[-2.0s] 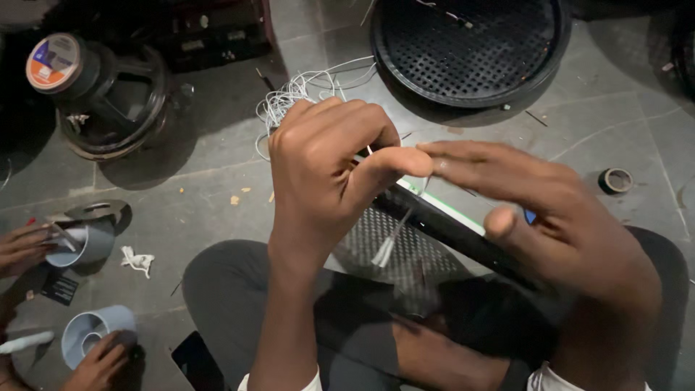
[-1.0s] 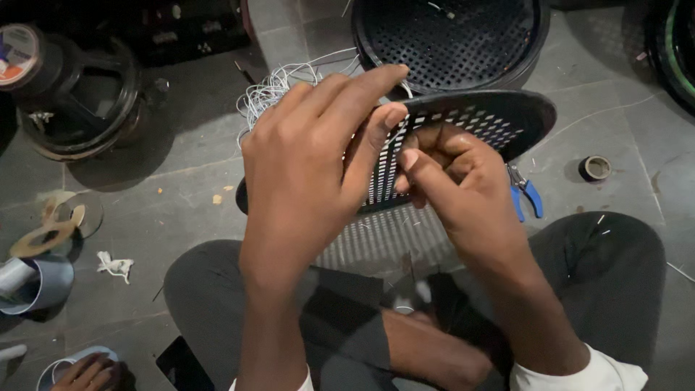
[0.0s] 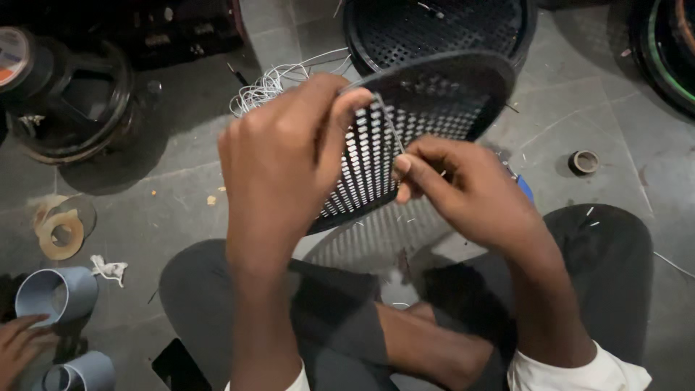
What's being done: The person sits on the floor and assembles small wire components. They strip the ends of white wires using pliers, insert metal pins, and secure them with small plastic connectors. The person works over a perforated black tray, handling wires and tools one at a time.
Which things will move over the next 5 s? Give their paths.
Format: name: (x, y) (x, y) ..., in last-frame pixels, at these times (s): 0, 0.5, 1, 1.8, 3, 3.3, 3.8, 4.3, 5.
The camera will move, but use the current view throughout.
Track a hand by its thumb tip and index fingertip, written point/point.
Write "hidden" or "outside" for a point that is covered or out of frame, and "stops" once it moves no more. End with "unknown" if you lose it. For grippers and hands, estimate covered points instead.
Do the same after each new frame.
round black perforated tray: (386, 141) (429, 210) (446, 322) (460, 309) (442, 315) (443, 315) (440, 301) (439, 306) (437, 310)
bundle of white wire: (264, 89) (264, 89) (264, 89) (264, 89) (238, 30) (122, 13) (185, 101) (123, 115) (165, 181)
short white lead wire: (391, 125) (449, 120) (435, 240) (440, 251) stops
left hand: (359, 94)/(345, 95) (359, 65)/(337, 86) (425, 196)/(407, 204) (444, 245)/(417, 200) (205, 41)/outside outside (140, 107)/(158, 63) (149, 141)/(143, 99) (282, 145)/(263, 150)
right hand: (401, 166)/(394, 178) (474, 201)/(469, 180) (435, 269)/(450, 283) (420, 166)/(431, 168) (416, 172)/(422, 182) (413, 168)/(420, 179) (410, 169)/(421, 183) (409, 171)/(419, 185) (415, 174)/(426, 187)

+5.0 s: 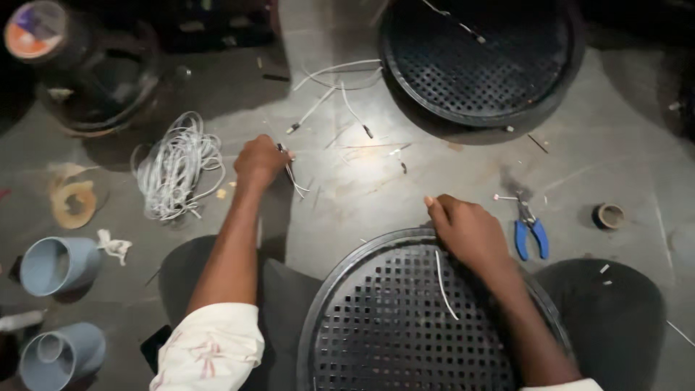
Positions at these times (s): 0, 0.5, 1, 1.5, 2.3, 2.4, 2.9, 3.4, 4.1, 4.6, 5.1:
round black perforated tray: (429, 342) (417, 349) (415, 349) (415, 349) (418, 305) (381, 252) (179, 292) (191, 268) (403, 332) (428, 354) (430, 351)
short white wire with connector: (291, 174) (255, 140) (277, 123) (356, 182) hidden hidden hidden hidden hidden (367, 184) (380, 195)
thin black tie wire: hidden hidden hidden hidden hidden hidden (480, 255) (492, 248) (516, 256) (539, 263) (598, 284)
short white lead wire: (443, 286) (443, 286) (443, 286) (443, 286) (387, 241) (308, 183) hidden hidden (436, 284) stops
left hand: (299, 149)/(280, 150) (266, 135)/(251, 130) (278, 122)/(281, 113) (366, 185)/(367, 186) (329, 172)/(338, 150) (276, 132)/(284, 113) (246, 114)/(257, 108) (233, 124)/(251, 130) (354, 181)/(346, 180) (371, 194)/(361, 192) (394, 218)/(386, 210)
right hand: (429, 200)/(438, 213) (421, 201)/(428, 212) (498, 183)/(507, 186) (511, 208)/(548, 194) (639, 234)/(633, 230) (666, 277)/(655, 273) (472, 273)/(486, 271) (469, 265)/(470, 268) (597, 237)/(573, 241) (578, 270)/(570, 275) (641, 300)/(629, 299)

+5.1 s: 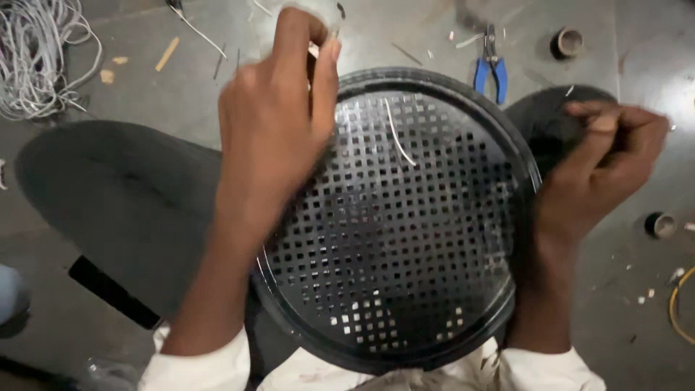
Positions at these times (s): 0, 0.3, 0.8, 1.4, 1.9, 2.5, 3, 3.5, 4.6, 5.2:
round black perforated tray: (396, 220) (396, 220) (396, 220) (396, 220) (396, 220) (396, 211) (397, 207) (395, 204) (373, 203) (374, 204)
short white wire with connector: (318, 49) (397, 223) (411, 291) (399, 165) (401, 177) stops
thin black tie wire: (565, 115) (570, 167) (548, 172) (525, 207) (424, 268) (458, 211) (462, 221) (460, 219) (463, 226) (455, 217)
left hand: (335, 58)/(324, 50) (406, 222)/(392, 211) (414, 226)/(398, 219) (404, 244)/(410, 208) (390, 283)/(404, 262) (293, 197)/(253, 166) (281, 181)/(242, 164) (275, 177)/(244, 167) (249, 201)/(284, 192) (249, 199)/(289, 190)
right hand: (607, 123)/(595, 123) (594, 179)/(586, 184) (572, 187)/(566, 193) (553, 221)/(551, 220) (442, 283)/(438, 264) (486, 212)/(485, 208) (489, 212)/(487, 212) (489, 215)/(485, 215) (486, 220)/(483, 224) (475, 213)/(473, 215)

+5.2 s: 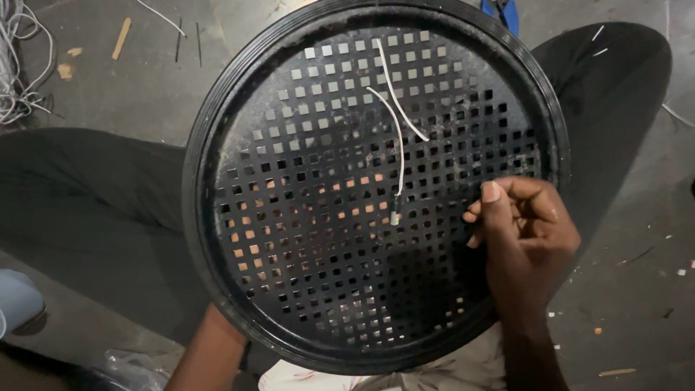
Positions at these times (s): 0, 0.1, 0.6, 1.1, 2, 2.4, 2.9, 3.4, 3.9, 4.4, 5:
round black perforated tray: (376, 185) (375, 184) (379, 188) (390, 188) stops
short white wire with connector: (401, 154) (401, 154) (401, 154) (401, 154) (404, 159) (424, 161) (426, 158) (420, 161) stops
thin black tie wire: (469, 193) (467, 192) (459, 195) (438, 193) (433, 191) (435, 194) (419, 201) (421, 199) (421, 198) (423, 198) (418, 202)
left hand: (236, 192)/(280, 177) (236, 193)/(281, 176) (234, 194)/(283, 174) (217, 192)/(205, 145) (393, 221)/(372, 217) (389, 217)/(379, 194) (405, 206)/(404, 194) (406, 204)/(409, 191) stops
right hand: (493, 187)/(490, 189) (492, 186)/(491, 188) (482, 190)/(483, 191) (462, 197)/(461, 186) (454, 198)/(454, 187) (454, 198)/(456, 186) (432, 211)/(433, 189) (430, 202)/(431, 184) (429, 199)/(431, 182) (430, 199)/(431, 184) (427, 212)/(428, 194)

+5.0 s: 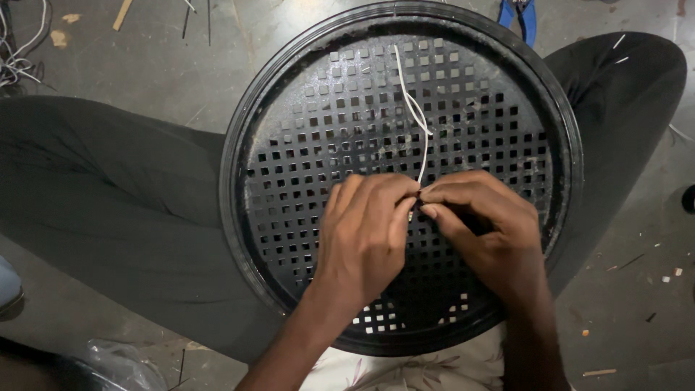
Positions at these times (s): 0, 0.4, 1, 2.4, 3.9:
short white wire with connector: (425, 156) (426, 157) (426, 158) (428, 157) (452, 126)
left hand: (409, 200)/(410, 184) (414, 204)/(417, 182) (415, 205)/(414, 188) (411, 207)/(417, 190) (436, 188)/(444, 175)
right hand: (428, 210)/(431, 192) (434, 208)/(437, 189) (435, 203)/(434, 186) (439, 199)/(440, 184) (456, 174)/(458, 172)

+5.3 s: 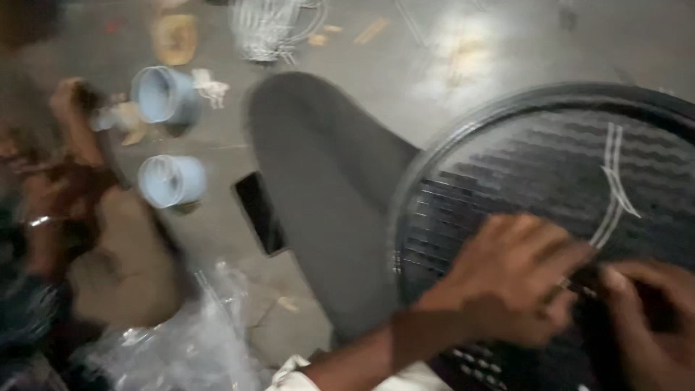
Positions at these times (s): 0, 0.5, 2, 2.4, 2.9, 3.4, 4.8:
short white wire with connector: (608, 223) (591, 238) (593, 224) (590, 223) (591, 217) (592, 217) (615, 216)
thin black tie wire: hidden (584, 274) (572, 273) (570, 276) (569, 276) (571, 278) (605, 279)
left hand: (564, 294)/(582, 249) (544, 300)/(578, 259) (561, 292)/(569, 250) (558, 291)/(571, 252) (555, 286)/(560, 247) (554, 286)/(566, 245) (570, 285)/(586, 247)
right hand: (607, 272)/(607, 273) (596, 281)/(596, 275) (591, 285)/(595, 274) (587, 284)/(592, 275) (584, 282)/(594, 272) (592, 286)/(595, 274) (615, 285)/(626, 284)

